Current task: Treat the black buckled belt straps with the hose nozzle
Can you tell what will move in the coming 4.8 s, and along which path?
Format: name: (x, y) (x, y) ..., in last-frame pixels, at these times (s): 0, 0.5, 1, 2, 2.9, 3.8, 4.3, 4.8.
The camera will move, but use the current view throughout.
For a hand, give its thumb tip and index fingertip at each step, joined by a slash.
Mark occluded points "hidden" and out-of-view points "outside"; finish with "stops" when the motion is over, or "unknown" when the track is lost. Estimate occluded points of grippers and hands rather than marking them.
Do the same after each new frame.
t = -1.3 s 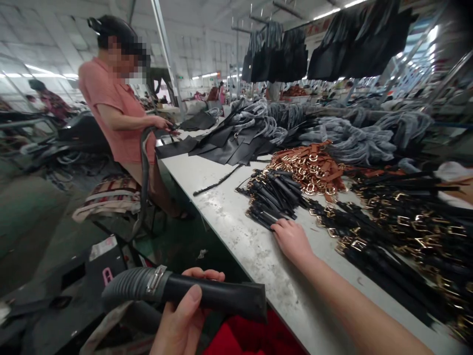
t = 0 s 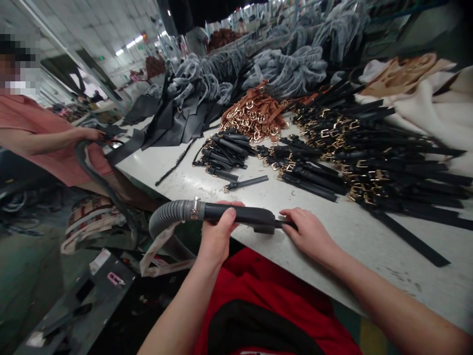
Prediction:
black hose nozzle with grey ribbed hose: (236, 215) (215, 222) (235, 217) (230, 240) (247, 234) (223, 238) (243, 236) (253, 234)
black buckled belt strap: (291, 224) (287, 225) (292, 228) (296, 241) (299, 240) (294, 244) (298, 245) (300, 243)
left hand: (232, 210)/(226, 207) (211, 216)/(208, 212) (236, 212)/(229, 208) (219, 234)/(216, 228) (236, 230)/(231, 223) (217, 234)/(213, 227) (247, 230)/(237, 223) (248, 229)/(239, 223)
right hand: (284, 224)/(280, 216) (287, 224)/(280, 215) (287, 221)/(279, 211) (289, 241)/(286, 239) (290, 240)/(287, 240) (286, 244)/(281, 238) (290, 245)/(284, 230) (291, 245)/(285, 234)

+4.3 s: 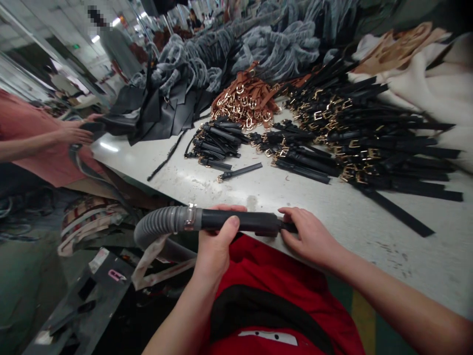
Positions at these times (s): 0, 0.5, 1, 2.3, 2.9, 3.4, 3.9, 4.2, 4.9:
black hose nozzle with grey ribbed hose: (238, 221) (248, 218) (200, 241) (203, 247) (216, 227) (253, 202) (222, 216) (201, 237) (211, 236)
black buckled belt strap: (294, 228) (296, 227) (288, 227) (288, 226) (291, 217) (296, 214) (291, 219) stops
left hand: (242, 215)/(233, 209) (242, 213)/(234, 208) (190, 236)/(188, 229) (193, 243)/(193, 235) (213, 220)/(210, 213) (245, 196)/(238, 193) (217, 210)/(215, 206) (188, 231)/(188, 224) (197, 231)/(198, 224)
right hand: (286, 229)/(280, 215) (287, 228)/(281, 219) (280, 227)/(276, 223) (280, 226)/(276, 222) (286, 210)/(284, 211) (288, 210)/(285, 209) (287, 211)/(285, 209) (278, 218)/(276, 216) (277, 218)/(276, 215)

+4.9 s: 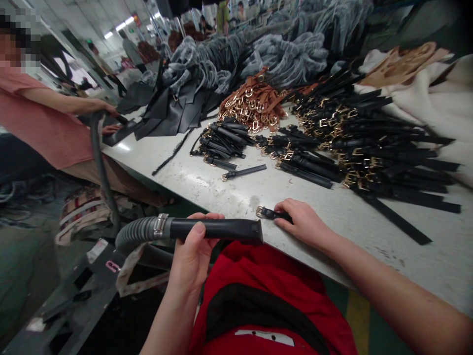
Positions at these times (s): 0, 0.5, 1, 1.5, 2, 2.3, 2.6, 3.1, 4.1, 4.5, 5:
black hose nozzle with grey ribbed hose: (214, 229) (216, 233) (219, 234) (218, 224) (259, 195) (231, 208) (239, 210) (213, 235) (216, 244) (218, 245) (248, 225)
black buckled belt strap: (288, 218) (289, 218) (288, 218) (294, 217) (297, 223) (295, 223) (295, 224) (292, 235) (294, 241) (295, 242) (295, 229)
left hand: (202, 222)/(202, 216) (204, 226)/(204, 219) (206, 227)/(205, 220) (211, 216)/(209, 211) (254, 185)/(245, 184) (223, 200)/(218, 196) (236, 202)/(230, 199) (201, 228)/(201, 220) (206, 239)/(206, 229) (207, 240)/(206, 229) (244, 221)/(235, 214)
right hand: (277, 218)/(276, 215) (277, 218)/(276, 214) (277, 219)/(278, 218) (287, 219)/(285, 214) (291, 222)/(288, 220) (290, 223)/(286, 220) (287, 225)/(284, 221) (292, 235)/(279, 230) (284, 245)/(276, 237) (288, 246)/(277, 236) (287, 230)/(276, 218)

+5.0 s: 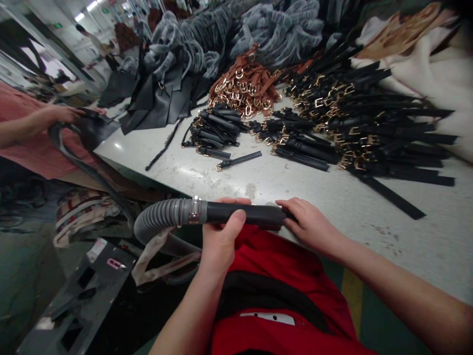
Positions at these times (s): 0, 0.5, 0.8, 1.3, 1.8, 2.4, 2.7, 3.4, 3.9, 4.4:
black hose nozzle with grey ribbed hose: (242, 214) (207, 208) (183, 220) (164, 226) (186, 216) (195, 218) (193, 218) (238, 196) (217, 202) (203, 209)
black buckled belt strap: (291, 215) (289, 202) (304, 169) (308, 168) stops
black buckled belt strap: (240, 160) (240, 160) (240, 160) (251, 181) (275, 204) (279, 203) (278, 204) (286, 203) (284, 204) (282, 206)
left hand: (237, 210)/(228, 204) (201, 199)/(199, 197) (170, 212)/(171, 210) (148, 220)/(155, 218) (173, 211)/(176, 206) (179, 213)/(181, 207) (178, 214)/(179, 208) (233, 190)/(224, 188) (205, 196)/(202, 195) (192, 201)/(192, 199)
right hand: (283, 216)/(272, 206) (289, 200)/(281, 194) (286, 166)/(281, 159) (245, 182)/(244, 180) (260, 206)/(257, 202) (266, 206)/(261, 202) (268, 208)/(259, 202) (276, 204)/(268, 196) (274, 204)/(266, 202) (274, 204)/(267, 203)

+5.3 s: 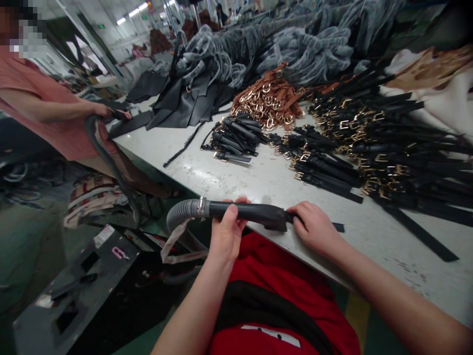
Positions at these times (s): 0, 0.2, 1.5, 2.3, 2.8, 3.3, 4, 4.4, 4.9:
black hose nozzle with grey ribbed hose: (245, 212) (250, 206) (265, 215) (277, 216) (229, 210) (192, 220) (171, 220) (187, 217) (225, 191)
black buckled belt strap: (307, 222) (307, 224) (313, 233) (315, 233) (309, 230) (332, 167) hidden hidden hidden
black buckled belt strap: (232, 159) (232, 159) (232, 159) (232, 159) (232, 159) (232, 159) (234, 171) (274, 206) (272, 205)
left hand: (235, 204)/(230, 201) (233, 200)/(230, 198) (255, 208)/(245, 204) (268, 207)/(257, 201) (222, 202)/(219, 201) (179, 212)/(182, 211) (154, 214)/(160, 215) (169, 210)/(174, 208) (218, 181)/(215, 183)
right hand: (294, 218)/(287, 216) (294, 218)/(287, 216) (301, 231)/(297, 227) (309, 226)/(300, 219) (302, 230)/(300, 222) (322, 165)/(326, 160) (240, 171)/(236, 172) (272, 206)/(270, 197) (271, 204)/(265, 200)

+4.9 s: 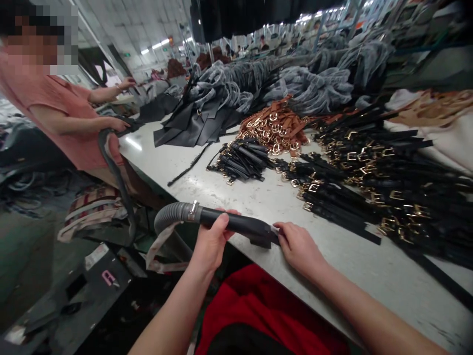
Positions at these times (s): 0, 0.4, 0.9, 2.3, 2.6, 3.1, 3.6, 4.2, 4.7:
black hose nozzle with grey ribbed hose: (234, 224) (230, 234) (227, 237) (237, 241) (238, 241) (239, 241) (242, 242) (276, 237) (250, 236)
black buckled belt strap: (282, 237) (281, 244) (287, 248) (302, 256) stops
left hand: (227, 214)/(223, 213) (225, 224)/(221, 220) (220, 229)/(217, 225) (230, 233)/(224, 229) (231, 234)/(224, 228) (234, 234)/(225, 228) (235, 234)/(226, 227) (274, 233)/(258, 224) (246, 226)/(237, 222)
right hand: (281, 235)/(274, 229) (282, 241)/(272, 235) (275, 249)/(270, 244) (287, 257)/(278, 250) (285, 254)/(284, 250) (286, 254)/(285, 250) (295, 255)/(293, 250) stops

